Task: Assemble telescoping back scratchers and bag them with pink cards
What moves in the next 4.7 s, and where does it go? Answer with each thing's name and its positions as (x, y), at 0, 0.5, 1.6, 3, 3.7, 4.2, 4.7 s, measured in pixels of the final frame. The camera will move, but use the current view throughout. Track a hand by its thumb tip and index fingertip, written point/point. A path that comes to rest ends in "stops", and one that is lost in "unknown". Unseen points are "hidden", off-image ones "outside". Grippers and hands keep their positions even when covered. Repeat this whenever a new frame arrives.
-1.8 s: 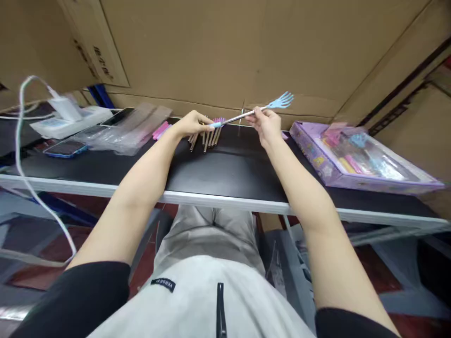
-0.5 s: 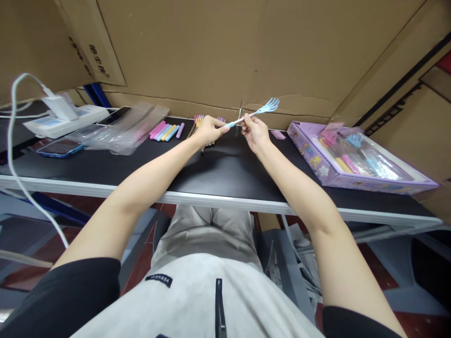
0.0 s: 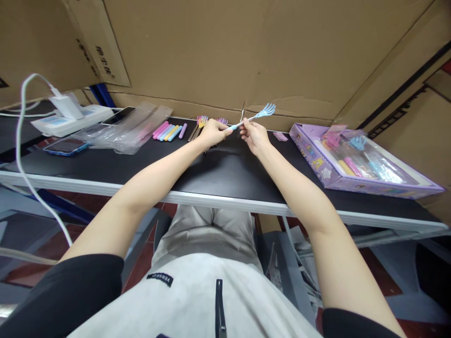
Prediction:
blue telescoping back scratcher: (249, 120) (236, 134) stops
left hand: (231, 131)/(227, 137) (229, 139)/(232, 133) (237, 154)/(234, 141) unknown
right hand: (235, 112)/(242, 124) (231, 138)/(225, 133) (238, 146)/(232, 138) stops

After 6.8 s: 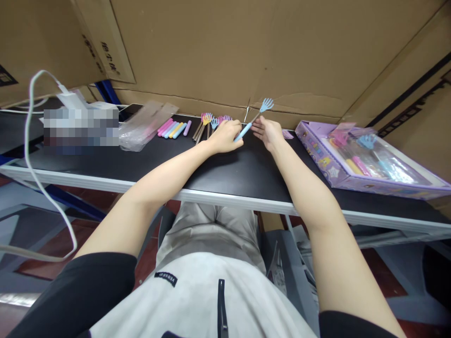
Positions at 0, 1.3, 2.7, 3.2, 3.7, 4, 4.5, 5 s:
blue telescoping back scratcher: (254, 120) (254, 119) (246, 118) (247, 113) (252, 111) (249, 111) (244, 111) (254, 104)
left hand: (237, 140)/(238, 141) (233, 131)/(231, 132) (231, 125)/(227, 127) unknown
right hand: (255, 111)/(254, 121) (262, 99)/(260, 113) (257, 100)/(256, 114) (292, 93)/(283, 111) unknown

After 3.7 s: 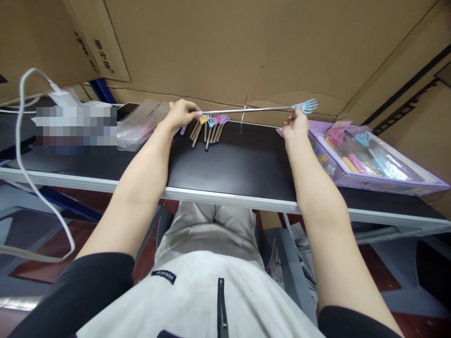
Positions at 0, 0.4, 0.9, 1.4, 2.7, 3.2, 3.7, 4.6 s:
blue telescoping back scratcher: (249, 110) (245, 109) (240, 109) (251, 102) (236, 108) (244, 110) (238, 112) (242, 117)
left hand: (202, 115)/(203, 116) (222, 116)/(222, 118) (219, 114)/(218, 115) (201, 101)/(196, 108) unknown

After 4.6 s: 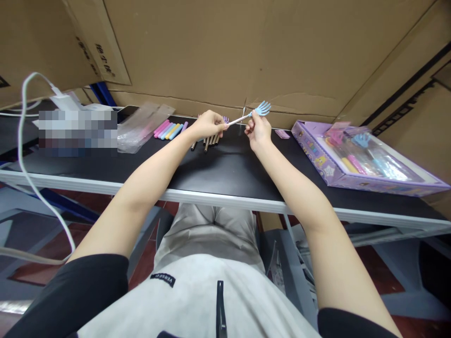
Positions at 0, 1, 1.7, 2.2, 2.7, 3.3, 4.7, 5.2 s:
blue telescoping back scratcher: (241, 119) (229, 125) (253, 135) stops
clear plastic sleeve bag: hidden hidden hidden hidden hidden hidden (180, 103) (192, 108)
right hand: (245, 100)/(250, 117) (220, 130)/(221, 126) (253, 142)/(252, 136) (252, 145)/(249, 138) (247, 143)/(249, 137) (246, 143)/(244, 138) (221, 135)/(221, 125) (220, 138)/(220, 134)

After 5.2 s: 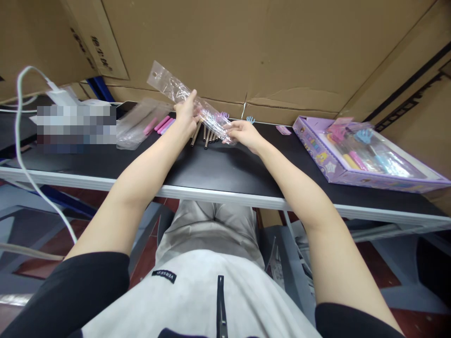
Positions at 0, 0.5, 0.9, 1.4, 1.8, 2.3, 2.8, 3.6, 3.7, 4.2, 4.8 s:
blue telescoping back scratcher: (252, 133) (252, 133) (252, 133) (252, 133) (252, 133) (253, 134) (259, 136) (254, 121) (252, 120) (248, 125) (240, 126)
clear plastic sleeve bag: (192, 103) (204, 107) (200, 113) (198, 121) (198, 125) (194, 122) (193, 122) (188, 122) (188, 122) (189, 122) (193, 124)
right hand: (220, 134)/(221, 130) (228, 125)/(236, 127) (223, 124)/(236, 129) (219, 131)/(236, 135) (226, 129)/(238, 135) (252, 138)/(255, 139) (265, 141)/(263, 139) (262, 126)/(266, 123) (259, 125)/(267, 121) (257, 128)/(265, 126) (249, 128)/(254, 125)

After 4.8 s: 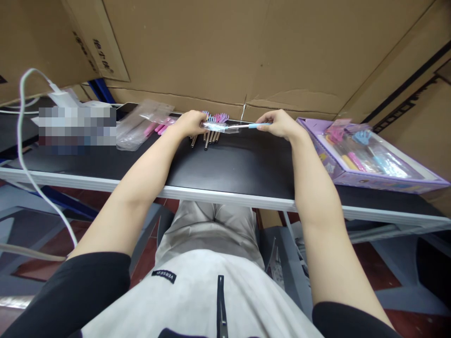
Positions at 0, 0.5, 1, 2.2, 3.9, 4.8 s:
blue telescoping back scratcher: (240, 127) (230, 126) (216, 127) (205, 125) (235, 139) (233, 142)
clear plastic sleeve bag: (193, 125) (195, 126) (196, 126) (202, 124) (233, 142) (231, 145)
left hand: (204, 130)/(204, 128) (206, 131)/(206, 129) (206, 130)/(208, 130) (210, 129)/(215, 129) (225, 149)/(234, 141) (220, 153)/(233, 146)
right hand: (249, 129)/(253, 126) (247, 131)/(245, 127) (232, 132)/(234, 125) (230, 139)/(235, 137) (240, 118)/(244, 124) (281, 136)/(290, 131)

